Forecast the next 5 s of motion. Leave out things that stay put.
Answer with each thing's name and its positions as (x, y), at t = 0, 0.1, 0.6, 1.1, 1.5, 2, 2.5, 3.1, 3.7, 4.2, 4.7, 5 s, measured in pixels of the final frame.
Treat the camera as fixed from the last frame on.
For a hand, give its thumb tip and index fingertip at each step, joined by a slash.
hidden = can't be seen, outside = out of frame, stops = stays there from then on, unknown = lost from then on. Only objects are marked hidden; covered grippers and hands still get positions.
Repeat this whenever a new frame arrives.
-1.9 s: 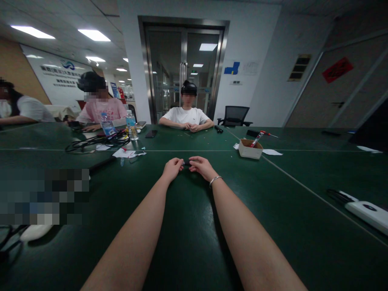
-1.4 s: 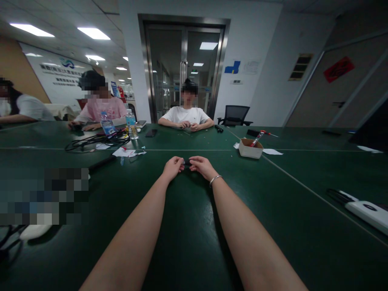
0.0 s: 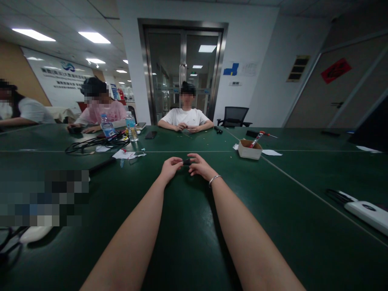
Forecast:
left hand: (184, 164)/(182, 161) (184, 164)/(182, 161) (185, 164)/(182, 161) (184, 163)/(182, 161) (184, 163)/(182, 161) (185, 162)/(183, 163) (185, 163)/(184, 162) (185, 164)/(184, 162) (185, 163)/(185, 162) (185, 163)/(184, 162) (184, 161)/(182, 166) (178, 157)/(178, 165)

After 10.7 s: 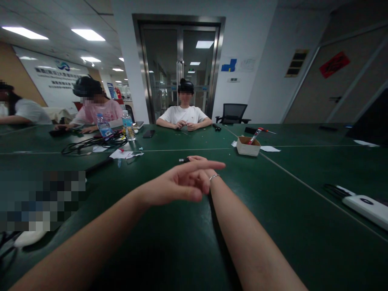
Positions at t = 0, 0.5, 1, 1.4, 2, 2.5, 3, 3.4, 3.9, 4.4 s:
left hand: (207, 196)/(223, 164) (181, 155)/(182, 158) (184, 160)/(183, 160) stops

